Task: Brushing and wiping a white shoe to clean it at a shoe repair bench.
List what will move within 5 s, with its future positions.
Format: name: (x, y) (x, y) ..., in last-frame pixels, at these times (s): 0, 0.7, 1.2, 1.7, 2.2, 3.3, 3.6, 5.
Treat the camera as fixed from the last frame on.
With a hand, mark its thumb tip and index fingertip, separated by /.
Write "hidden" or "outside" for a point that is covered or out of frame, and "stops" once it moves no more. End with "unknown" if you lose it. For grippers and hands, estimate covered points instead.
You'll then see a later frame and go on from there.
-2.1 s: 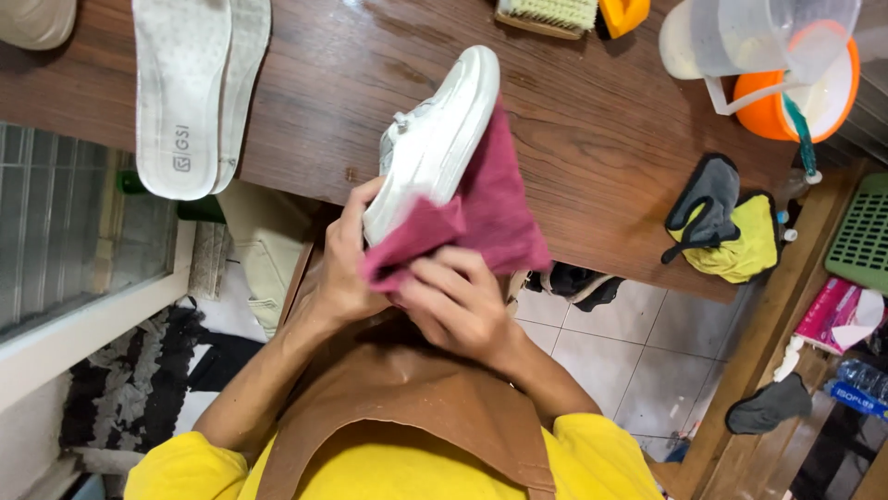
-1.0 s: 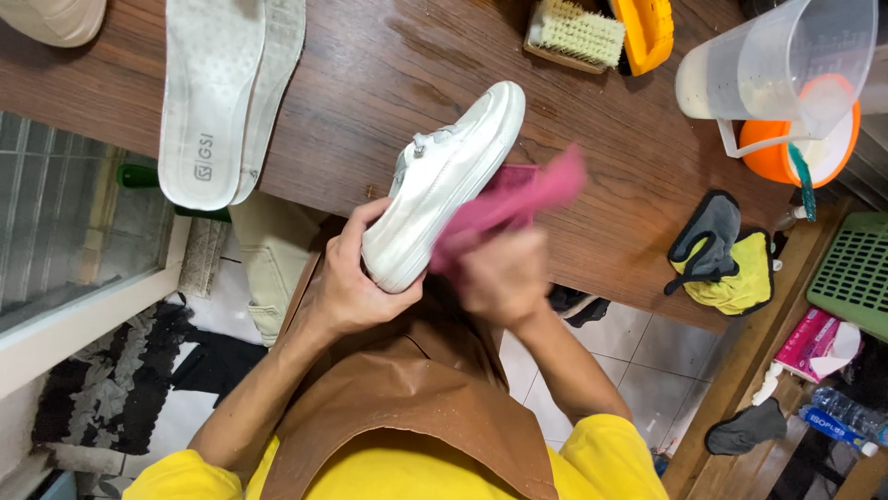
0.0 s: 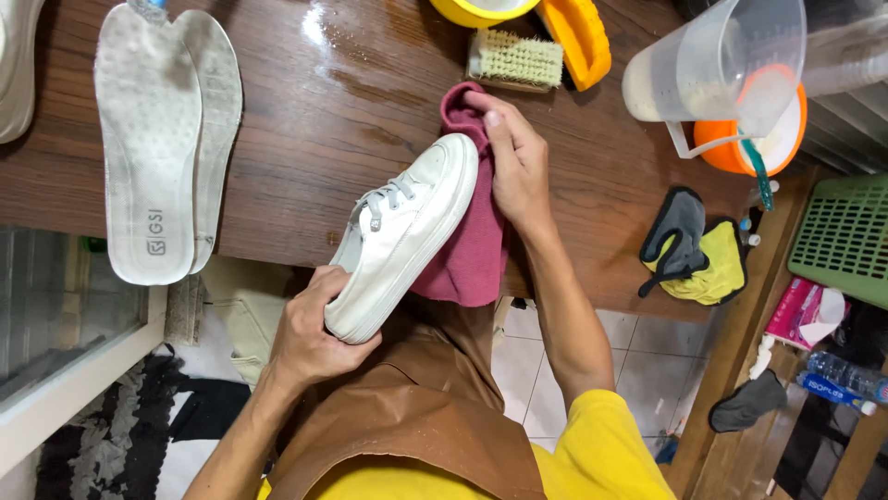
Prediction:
white sneaker: (404, 236) (387, 239) (384, 279) (404, 257) (396, 322) (369, 231) (348, 219) (342, 264)
maroon cloth: (469, 229) (493, 259) (509, 253) (614, 297) (570, 262) (614, 397) (607, 299) (583, 308)
left hand: (382, 324)/(358, 288) (364, 335)/(337, 291) (317, 361)/(338, 285) (315, 339)/(352, 274) (296, 415)/(317, 312) (382, 329)/(317, 277) (371, 304)/(316, 245) (407, 359)/(309, 290)
right hand: (488, 117)/(462, 101) (541, 202)/(563, 170) (523, 236)/(530, 183) (591, 276)/(626, 229) (561, 306)/(568, 256) (807, 409)/(822, 333) (686, 208)/(636, 208) outside/(560, 2)

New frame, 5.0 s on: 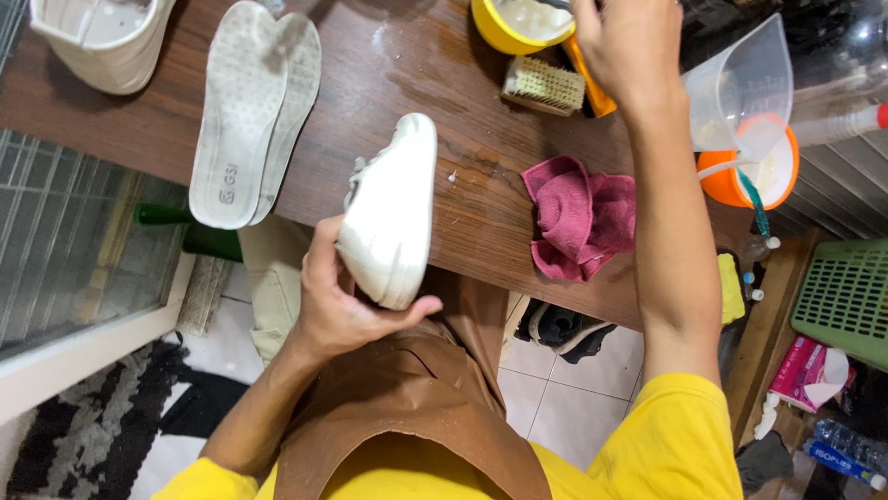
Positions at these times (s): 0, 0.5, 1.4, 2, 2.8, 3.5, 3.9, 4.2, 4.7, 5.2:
white sneaker: (390, 211) (429, 227) (474, 257) (464, 267) (451, 265) (450, 272) (451, 272) (452, 273) (458, 274) (459, 277)
slim black brush: (562, 4) (577, 33) (589, 292) (583, 308) (562, 309) (564, 309) (580, 259) (575, 269) (581, 276) (563, 279)
left hand: (433, 306)/(359, 228) (467, 320)/(398, 211) (510, 327)/(470, 247) (500, 363)/(434, 253) (479, 351)/(410, 271) (478, 355)/(412, 279) (475, 351)/(412, 280) (478, 357)/(417, 285) (484, 358)/(431, 289) (499, 366)/(445, 299)
right hand: (566, 8)/(589, 33) (574, 42)/(578, 28) (601, 279)/(612, 279) (568, 309)/(577, 310) (553, 299)/(575, 309) (550, 299)/(568, 309) (566, 270)/(580, 282) (563, 276)/(580, 289) (561, 282)/(585, 296) (539, 282)/(559, 294)

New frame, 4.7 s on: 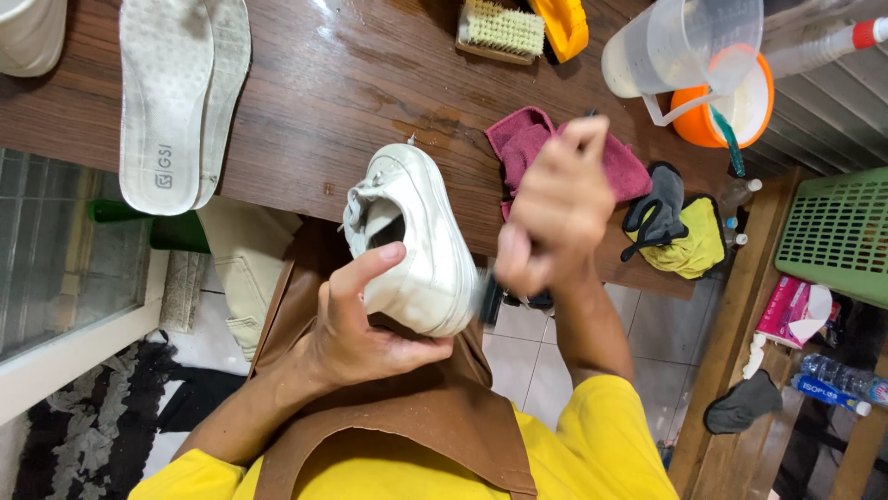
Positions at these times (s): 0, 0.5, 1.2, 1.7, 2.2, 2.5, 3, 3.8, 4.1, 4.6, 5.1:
white sneaker: (415, 239) (416, 242) (420, 243) (435, 242) (439, 243) (439, 242) (443, 246) (437, 245) (432, 250) (433, 259) (428, 262)
slim black brush: (534, 226) (518, 232) (521, 218) (587, 225) (584, 227) (567, 255) (566, 266) (576, 218) (575, 200) (544, 218) (549, 224)
left hand: (453, 324)/(383, 257) (467, 330)/(400, 266) (465, 341)/(408, 269) (487, 319)/(427, 251) (492, 324)/(428, 243) (487, 318)/(431, 236) (489, 320)/(431, 234) (484, 327)/(415, 233) (475, 331)/(397, 238) (462, 346)/(390, 260) (457, 337)/(383, 264)
right hand: (514, 234)/(540, 247) (492, 237)/(516, 248) (494, 225)/(521, 236) (559, 247)/(584, 251) (557, 244)/(579, 257) (542, 251)/(575, 266) (551, 261)/(577, 277) (552, 219)/(582, 234) (553, 227)/(568, 239) (531, 221)/(550, 238) (531, 234)/(545, 248)

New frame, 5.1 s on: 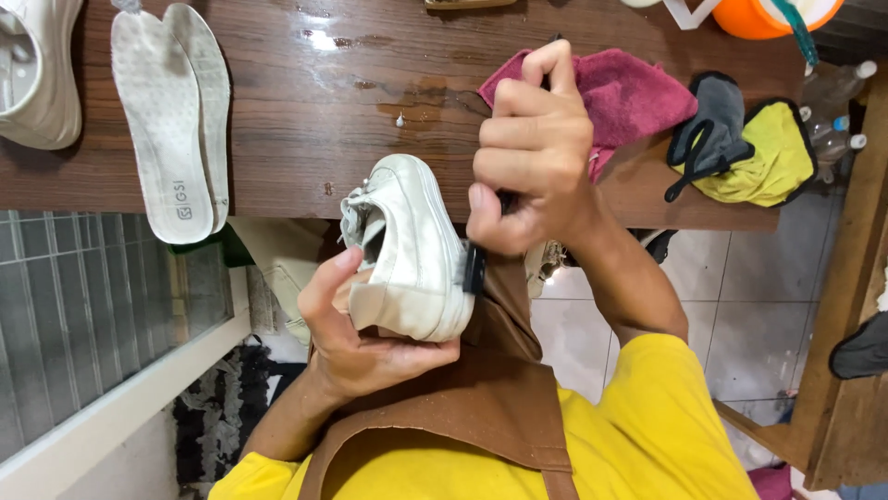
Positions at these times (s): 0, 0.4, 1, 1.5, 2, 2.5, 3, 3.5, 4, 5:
white sneaker: (409, 250) (405, 246) (406, 246) (407, 245) (400, 252) (397, 254) (389, 259) (379, 263) (379, 257) (391, 263)
slim black brush: (506, 187) (504, 249) (526, 222) (522, 233) (503, 248) (494, 234) (480, 241) (465, 232) (474, 245) (475, 246)
left hand: (462, 319)/(352, 262) (462, 326)/(351, 260) (472, 325)/(359, 255) (456, 321)/(347, 258) (444, 302)/(343, 271) (438, 322)/(332, 285) (426, 331)/(329, 312) (403, 328)/(315, 339) (418, 326)/(305, 323) (390, 330)/(361, 329)
right hand: (487, 203)/(509, 215) (504, 233)/(524, 247) (493, 247)/(518, 253) (483, 249)/(523, 260) (481, 243)/(517, 254) (478, 221)/(505, 235) (461, 231)/(489, 245) (444, 228)/(472, 240) (452, 255)/(483, 266) (451, 243)/(484, 253)

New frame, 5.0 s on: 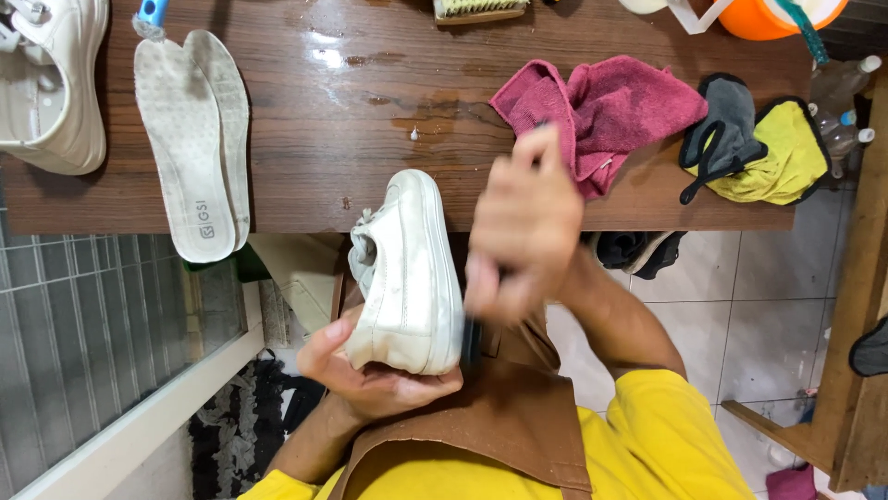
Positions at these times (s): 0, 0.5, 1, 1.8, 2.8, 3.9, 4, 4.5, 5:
white sneaker: (409, 272) (408, 271) (407, 273) (408, 268) (415, 270) (436, 258) stops
slim black brush: (502, 254) (490, 283) (485, 276) (488, 276) (501, 260) (531, 230) (522, 279) (525, 279) (523, 286)
left hand: (410, 339)/(382, 339) (424, 347)/(350, 341) (456, 335)/(365, 342) (453, 340)/(360, 338) (462, 343)/(362, 342) (463, 330)/(377, 336) (466, 335)/(383, 340) (470, 336)/(398, 343) (475, 351)/(401, 344)
right hand: (479, 252)/(511, 261) (469, 273)/(502, 280) (468, 265)/(501, 273) (474, 273)/(505, 282) (477, 255)/(512, 266) (514, 243)/(540, 260) (507, 262)/(536, 275) (507, 259)/(540, 272) (516, 268)/(541, 280)

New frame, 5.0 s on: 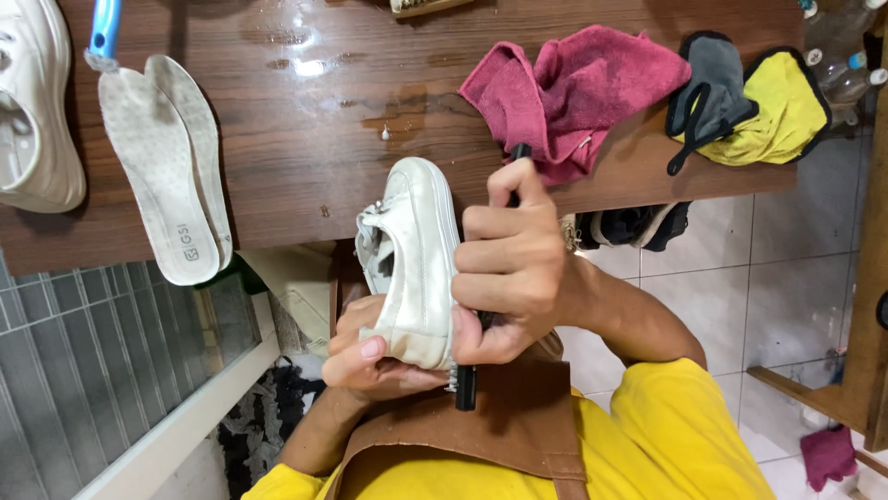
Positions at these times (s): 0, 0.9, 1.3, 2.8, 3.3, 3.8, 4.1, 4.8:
slim black brush: (488, 289) (506, 224) (494, 264) (494, 275) (482, 288) (490, 277) (497, 235) (486, 279)
left hand: (457, 354)/(376, 356) (439, 339)/(368, 338) (447, 324)/(372, 343) (464, 344)/(380, 348) (460, 336)/(375, 346) (458, 339)/(380, 353) (461, 334)/(380, 365) (457, 347)/(374, 346)
right hand: (480, 271)/(507, 281) (480, 236)/(509, 246) (470, 262)/(506, 272) (478, 263)/(509, 271) (465, 276)/(498, 282) (472, 264)/(503, 271) (480, 244)/(504, 254) (470, 261)/(500, 267)

